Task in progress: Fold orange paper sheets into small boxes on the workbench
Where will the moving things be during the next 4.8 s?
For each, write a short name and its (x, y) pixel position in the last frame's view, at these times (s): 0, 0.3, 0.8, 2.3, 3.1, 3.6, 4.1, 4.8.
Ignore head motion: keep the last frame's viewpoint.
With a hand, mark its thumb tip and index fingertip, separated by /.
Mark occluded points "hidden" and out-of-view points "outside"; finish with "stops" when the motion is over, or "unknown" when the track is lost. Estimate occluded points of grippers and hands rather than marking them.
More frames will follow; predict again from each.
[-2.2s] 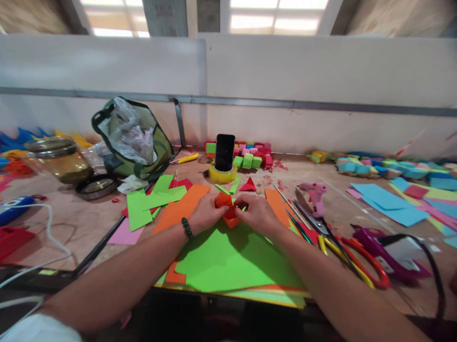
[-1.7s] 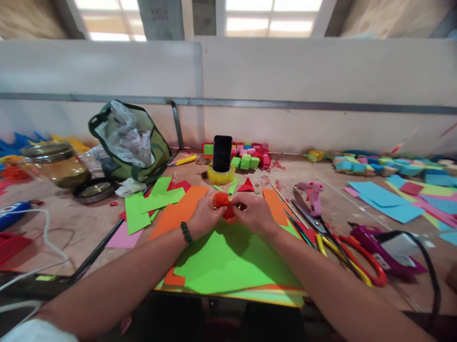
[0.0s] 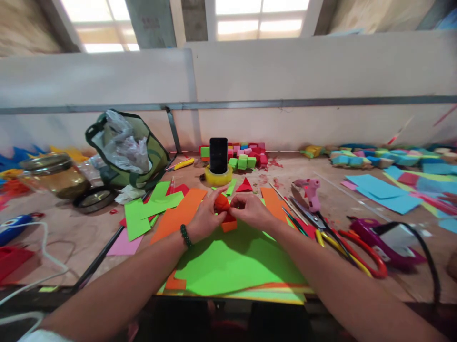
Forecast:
left hand: (227, 213)/(227, 188) (224, 210)/(227, 206) (228, 211)/(229, 211) (221, 214)/(226, 213) (223, 218)/(227, 186) (228, 210)/(228, 210) (226, 211)/(230, 210) (225, 207)/(227, 204)
right hand: (233, 210)/(231, 212) (237, 206)/(234, 209) (233, 208)/(231, 208) (235, 212)/(228, 211) (233, 193)/(235, 192) (233, 211)/(232, 205) (234, 210)/(231, 211) (238, 189)/(238, 195)

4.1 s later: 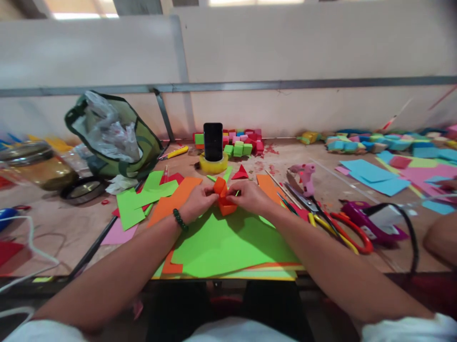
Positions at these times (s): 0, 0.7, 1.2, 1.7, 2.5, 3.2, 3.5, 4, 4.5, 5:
small orange paper box: (224, 197) (217, 193) (216, 191) (218, 197) (225, 197) (222, 201) (223, 201) (224, 204) (222, 199) (223, 203)
left hand: (222, 197)/(225, 197) (221, 194)/(222, 191) (220, 191)/(220, 187) (223, 197)/(223, 194) (225, 196)/(225, 197) (217, 201)/(226, 199) (219, 200)/(225, 199) (219, 200)/(225, 200) (217, 181)/(224, 181) (225, 184)/(228, 178)
right hand: (229, 197)/(226, 198) (234, 176)/(233, 182) (228, 193)/(225, 192) (226, 193)/(225, 196) (228, 195)/(232, 200) (227, 186)/(225, 192) (224, 190)/(227, 196) (225, 198)/(226, 199) (225, 192)/(228, 194) (229, 196)/(226, 197)

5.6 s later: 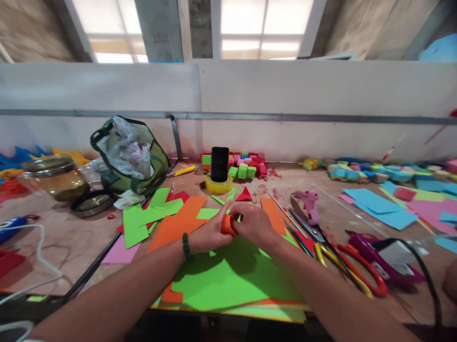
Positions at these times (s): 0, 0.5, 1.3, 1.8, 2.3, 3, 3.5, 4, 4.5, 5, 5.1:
left hand: (233, 240)/(235, 199) (232, 241)/(231, 198) (237, 242)/(234, 194) (238, 243)/(235, 195) (233, 236)/(233, 197) (229, 228)/(238, 204) stops

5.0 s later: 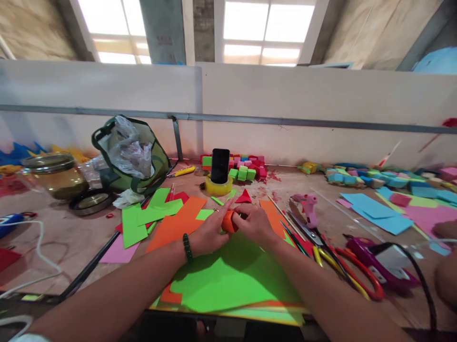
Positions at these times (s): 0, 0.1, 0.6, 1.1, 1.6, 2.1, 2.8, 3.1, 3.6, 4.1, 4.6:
small orange paper box: (229, 221) (229, 222) (230, 223) (221, 217) (222, 221) (246, 212) (261, 214) stops
orange square paper sheet: (168, 231) (168, 231) (168, 231) hidden hidden hidden (179, 230) (179, 222) (261, 284) (243, 264) (249, 279)
left hand: (227, 234)/(234, 197) (228, 233)/(234, 196) (229, 236)/(239, 201) (227, 227)/(228, 214) (227, 213)/(232, 217) (213, 194)/(217, 195) (181, 241)/(180, 232) (175, 233)/(184, 229) (250, 297)/(242, 245) (211, 274)/(226, 273) (226, 318)/(236, 321)
right hand: (234, 214)/(230, 219) (235, 214)/(231, 222) (235, 217)/(237, 223) (235, 224)/(229, 216) (228, 228)/(230, 229) (250, 216)/(249, 220) (268, 275)/(257, 257) (266, 278)/(260, 263) (271, 267)/(268, 240) (264, 261)/(262, 238) (265, 253)/(265, 234)

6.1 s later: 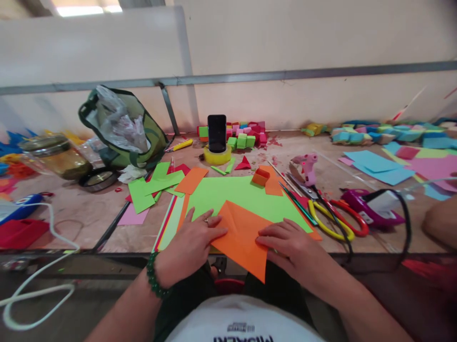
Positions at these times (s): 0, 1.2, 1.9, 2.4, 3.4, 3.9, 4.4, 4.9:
orange square paper sheet: (243, 237) (233, 224) (240, 247) (240, 249) (242, 210) (235, 211) (230, 208) (234, 212)
left hand: (205, 238)/(229, 233) (226, 226)/(219, 207) (239, 230)/(236, 240) (236, 227)/(226, 243) (222, 223)/(232, 225) (223, 235)/(233, 228) (220, 232)/(230, 232) (210, 232)/(221, 229)
right hand: (265, 249)/(254, 245) (243, 221)/(255, 225) (245, 231)/(252, 242) (247, 232)/(253, 244) (232, 195)/(234, 200) (233, 194)/(236, 195) (242, 229)/(242, 232) (268, 231)/(264, 239)

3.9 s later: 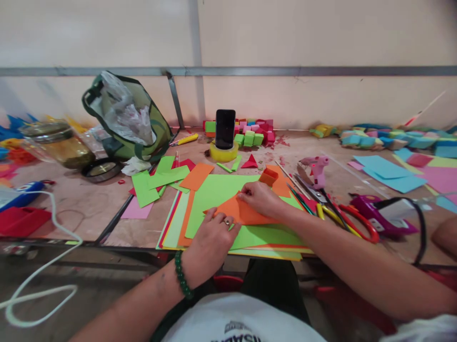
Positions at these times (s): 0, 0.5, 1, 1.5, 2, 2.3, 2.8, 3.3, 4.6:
orange square paper sheet: (241, 211) (236, 208) (240, 212) (239, 213) (242, 214) (243, 214) (241, 212) (236, 207) (229, 205)
left hand: (228, 235)/(239, 228) (226, 232)/(236, 232) (216, 231)/(226, 229) (195, 230)/(206, 224) (205, 239)/(208, 224) (202, 250)/(206, 224) (207, 258)/(204, 220) (186, 258)/(192, 205) (113, 137)/(125, 126)
right hand: (240, 194)/(242, 195) (248, 229)/(248, 233) (275, 234)/(271, 241) (287, 234)/(272, 235) (300, 237)/(281, 237) (301, 242)/(282, 237) (276, 247)/(277, 219) (242, 247)/(240, 219) (233, 203)/(242, 189)

